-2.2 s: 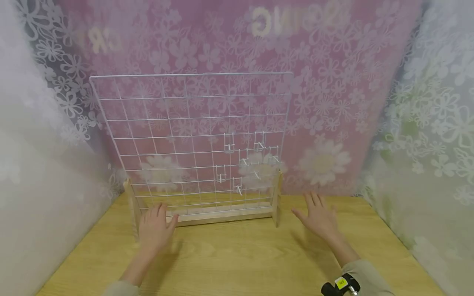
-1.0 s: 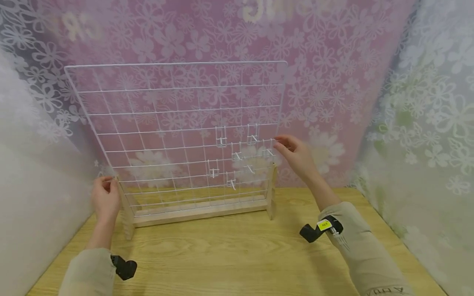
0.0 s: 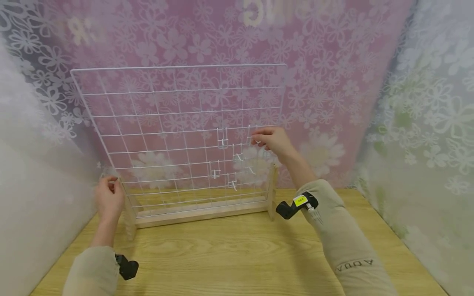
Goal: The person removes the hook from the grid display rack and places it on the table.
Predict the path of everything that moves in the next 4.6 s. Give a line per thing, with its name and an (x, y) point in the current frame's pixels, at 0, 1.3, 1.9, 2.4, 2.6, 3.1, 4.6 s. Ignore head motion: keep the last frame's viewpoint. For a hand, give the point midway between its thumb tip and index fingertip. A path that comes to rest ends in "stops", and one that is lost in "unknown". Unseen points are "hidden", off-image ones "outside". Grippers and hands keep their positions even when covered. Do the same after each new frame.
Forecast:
white metal hook: (254, 138) (229, 200) (222, 226) (209, 238) (204, 239) stops
right hand: (258, 136) (239, 201) (231, 228) (218, 237) (214, 239) (213, 240) (249, 190)

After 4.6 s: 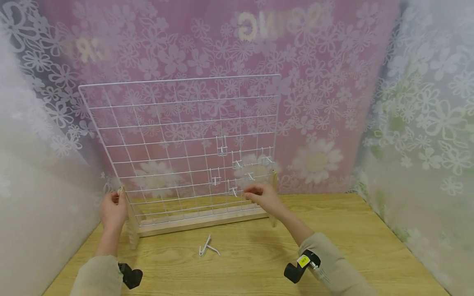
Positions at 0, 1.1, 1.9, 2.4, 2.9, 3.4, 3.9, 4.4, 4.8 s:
white metal hook: (222, 150) (222, 150) (222, 149) (222, 149) (223, 148) (231, 152) (236, 169) (234, 189) (234, 205)
right hand: (249, 193) (239, 149) (226, 146) (224, 147) (227, 144) (234, 152) (245, 171) (244, 192) (243, 207)

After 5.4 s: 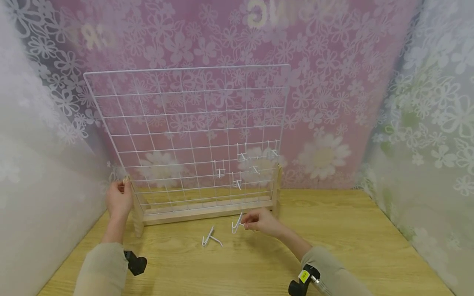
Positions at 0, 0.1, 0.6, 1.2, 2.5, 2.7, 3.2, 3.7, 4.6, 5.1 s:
white metal hook: (238, 223) (238, 224) (235, 234) stops
right hand: (248, 225) (248, 226) (245, 233) (241, 236) (248, 223) (253, 217) (269, 197) (282, 176) (279, 149) (277, 150)

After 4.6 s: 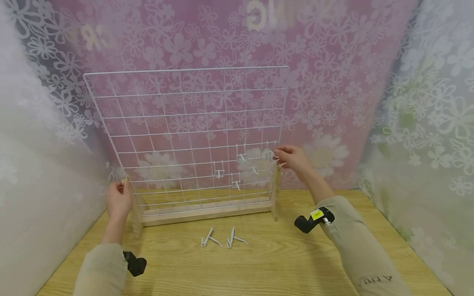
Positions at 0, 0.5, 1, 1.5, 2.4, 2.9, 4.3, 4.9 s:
white metal hook: (273, 154) (271, 154) (273, 151) (279, 152) (269, 185) (264, 205) (257, 234) (257, 235)
right hand: (278, 150) (276, 150) (277, 148) (283, 150) (279, 186) (273, 206) (264, 234) (265, 235)

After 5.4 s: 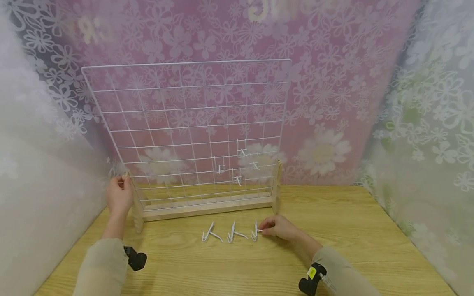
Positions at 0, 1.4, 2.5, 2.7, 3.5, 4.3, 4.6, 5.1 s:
white metal hook: (256, 164) (256, 164) (256, 166) (255, 165) (263, 163) (279, 175) (288, 186) (289, 203)
right hand: (265, 230) (268, 178) (260, 161) (259, 163) (267, 159) (286, 180) (296, 190) (298, 207)

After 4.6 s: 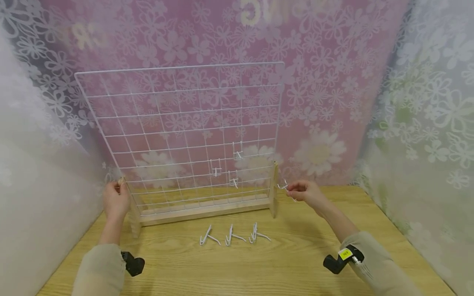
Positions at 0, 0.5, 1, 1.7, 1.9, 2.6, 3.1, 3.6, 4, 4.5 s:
white metal hook: (284, 187) (286, 204) (281, 221) (278, 229) stops
right hand: (292, 191) (295, 207) (291, 222) (287, 229) (286, 229) (287, 228) (286, 218) (278, 197) (268, 174) (253, 152)

